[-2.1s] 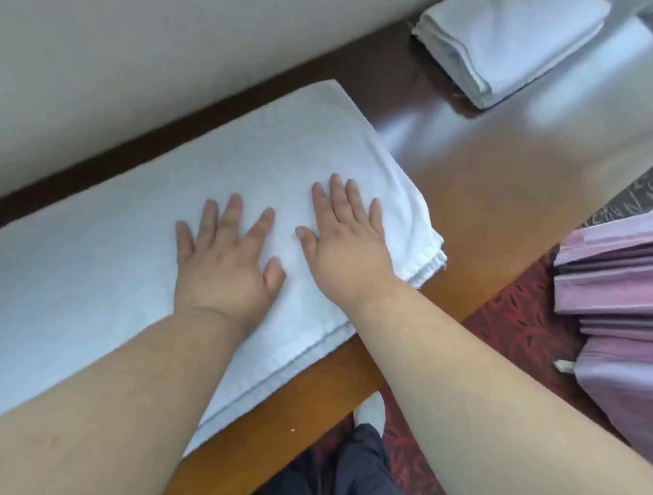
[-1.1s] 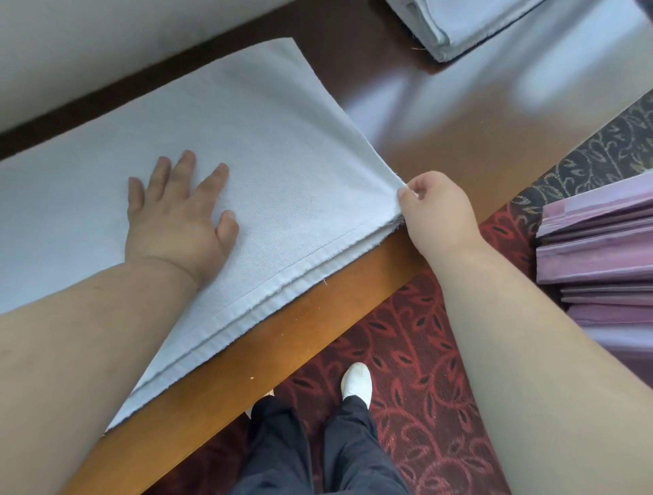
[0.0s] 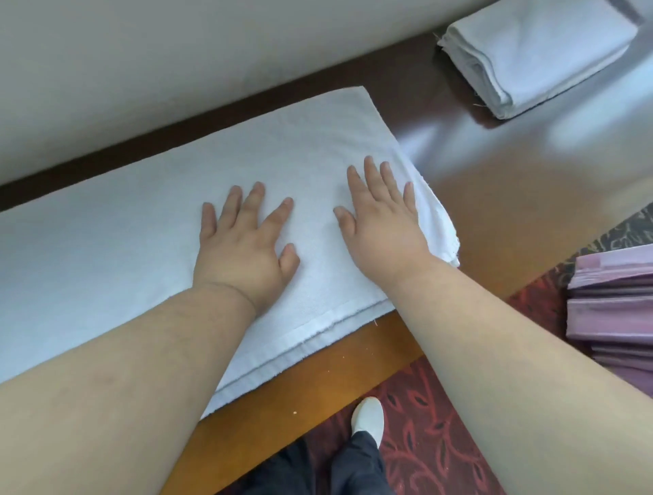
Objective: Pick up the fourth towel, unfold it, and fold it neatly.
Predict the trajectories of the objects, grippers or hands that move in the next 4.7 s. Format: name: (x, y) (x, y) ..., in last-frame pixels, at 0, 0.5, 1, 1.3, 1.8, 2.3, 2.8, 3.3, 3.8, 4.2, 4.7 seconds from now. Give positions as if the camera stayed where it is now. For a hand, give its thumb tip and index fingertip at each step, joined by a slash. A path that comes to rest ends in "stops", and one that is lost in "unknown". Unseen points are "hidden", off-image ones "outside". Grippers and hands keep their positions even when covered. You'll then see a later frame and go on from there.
white towel: (163, 250) (172, 261) (175, 280) (173, 279) (161, 286) (227, 277) (157, 315) (155, 316) (181, 299) stops
left hand: (290, 241)/(284, 197) (331, 343)/(315, 313) (325, 335)/(309, 339) (310, 334)/(311, 333) (301, 349)/(313, 332) outside/(33, 462) outside outside outside outside (340, 324)/(347, 289)
right hand: (343, 206)/(355, 169) (432, 250)/(441, 223) (465, 244)/(463, 240) (458, 251)/(456, 241) (461, 263)/(468, 233) (167, 437)/(151, 407) outside/(48, 485) outside outside/(9, 482) (250, 414)/(257, 333) (451, 278)/(462, 251)

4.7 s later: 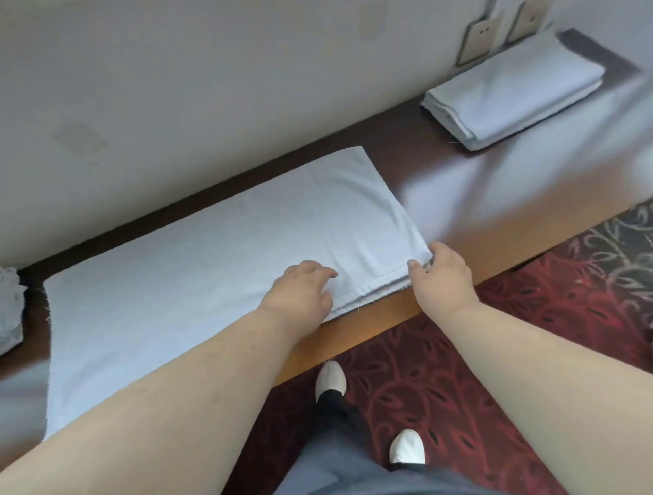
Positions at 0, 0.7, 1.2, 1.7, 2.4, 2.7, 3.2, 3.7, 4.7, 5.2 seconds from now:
white towel: (230, 270) (303, 283) (302, 274) (269, 270) (166, 293) (141, 301) (167, 304) (169, 309) (167, 295) (166, 299)
left hand: (325, 287)/(335, 267) (344, 160)/(350, 152) (347, 125)/(334, 144) (234, 157)/(219, 141) (51, 239)/(49, 213) (18, 261)/(31, 233) (66, 284)/(46, 269) (129, 323)/(126, 289) (169, 367)/(161, 327) (154, 399)/(128, 354)
right hand: (411, 261)/(428, 245) (413, 257)/(418, 259) (385, 258)/(390, 260) (300, 306)/(330, 302) (88, 405)/(76, 399) outside (21, 449)/(37, 420) (162, 285)/(158, 261) (196, 346)/(213, 305) (210, 345)/(228, 291)

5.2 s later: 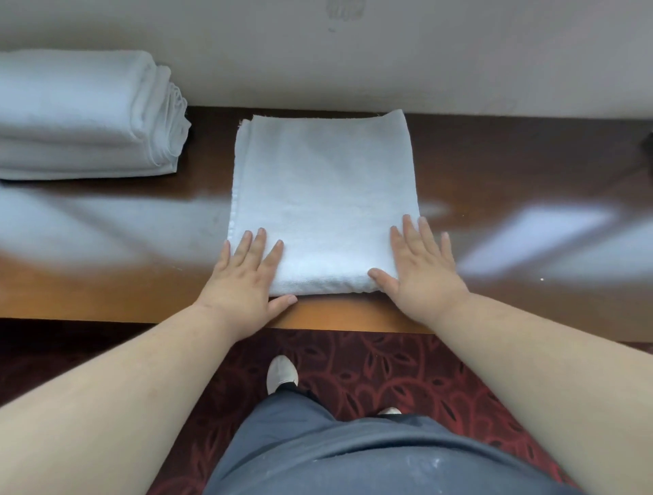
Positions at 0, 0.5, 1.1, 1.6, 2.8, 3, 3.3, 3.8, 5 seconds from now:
white towel: (324, 204) (324, 204) (324, 204) (324, 204) (325, 202) (327, 210) (334, 240) (318, 190) (336, 185)
left hand: (296, 291)/(279, 237) (314, 247)/(318, 217) (314, 246)/(321, 215) (313, 252)/(319, 223) (251, 300)/(261, 263) (224, 306)/(244, 286) (230, 327)/(247, 306) (223, 171)/(229, 180) (280, 122)/(263, 89)
right hand: (371, 268)/(391, 225) (367, 195)/(376, 163) (261, 150)/(272, 125) (278, 146)/(283, 122) (404, 296)/(398, 250) (430, 309)/(411, 274) (433, 336)/(420, 304) (450, 201)/(449, 188) (396, 140)/(416, 110)

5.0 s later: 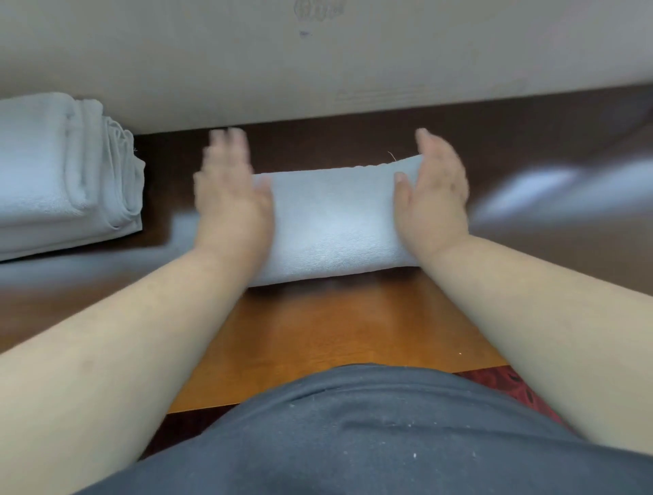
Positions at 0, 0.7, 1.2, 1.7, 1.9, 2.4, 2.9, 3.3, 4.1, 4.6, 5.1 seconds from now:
white towel: (335, 223) (335, 223) (335, 223) (339, 227) (336, 231) (185, 236) outside outside outside outside outside
left hand: (260, 172)/(231, 131) (291, 206)/(277, 164) (282, 215)/(258, 175) (267, 209)/(260, 230) (251, 215)/(247, 227) outside unknown
right hand: (402, 172)/(422, 131) (389, 194)/(411, 162) (401, 204)/(425, 172) (417, 190)/(410, 210) (422, 199)/(410, 215) (385, 149)/(350, 168) outside outside (27, 115)/(25, 106) (8, 72)/(53, 81) outside/(47, 71)

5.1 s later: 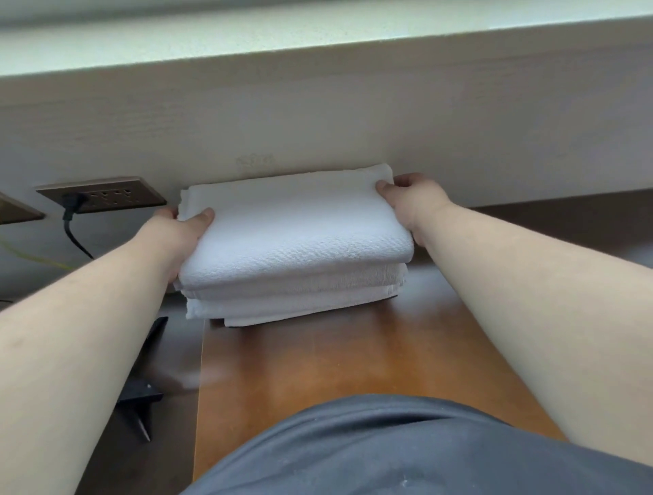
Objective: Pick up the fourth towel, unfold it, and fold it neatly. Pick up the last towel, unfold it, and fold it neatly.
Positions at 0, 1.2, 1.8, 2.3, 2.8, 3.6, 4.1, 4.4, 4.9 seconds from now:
white towel: (294, 225) (306, 238) stops
left hand: (212, 205)/(184, 211) (396, 223)/(395, 176) outside outside outside outside outside outside outside
right hand: (375, 179)/(384, 181) (538, 220)/(554, 197) outside unknown

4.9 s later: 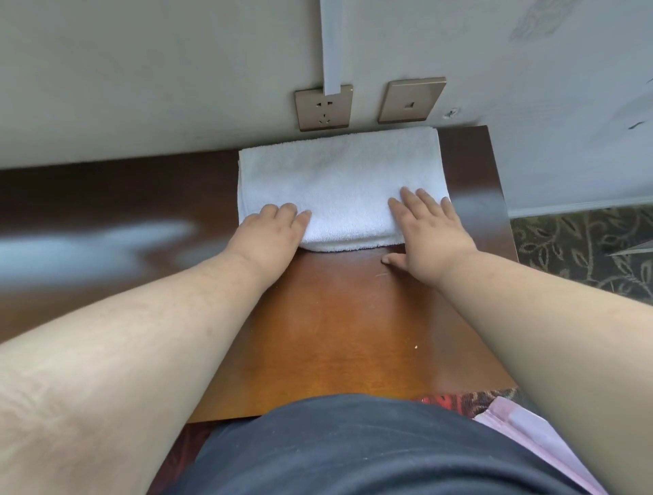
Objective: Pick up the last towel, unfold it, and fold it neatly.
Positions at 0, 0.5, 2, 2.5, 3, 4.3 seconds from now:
white towel: (343, 188) (337, 174) outside outside outside outside
left hand: (282, 241)/(303, 204) (290, 217)/(294, 184) outside unknown
right hand: (383, 255)/(395, 196) (418, 201)/(394, 180) outside outside outside outside

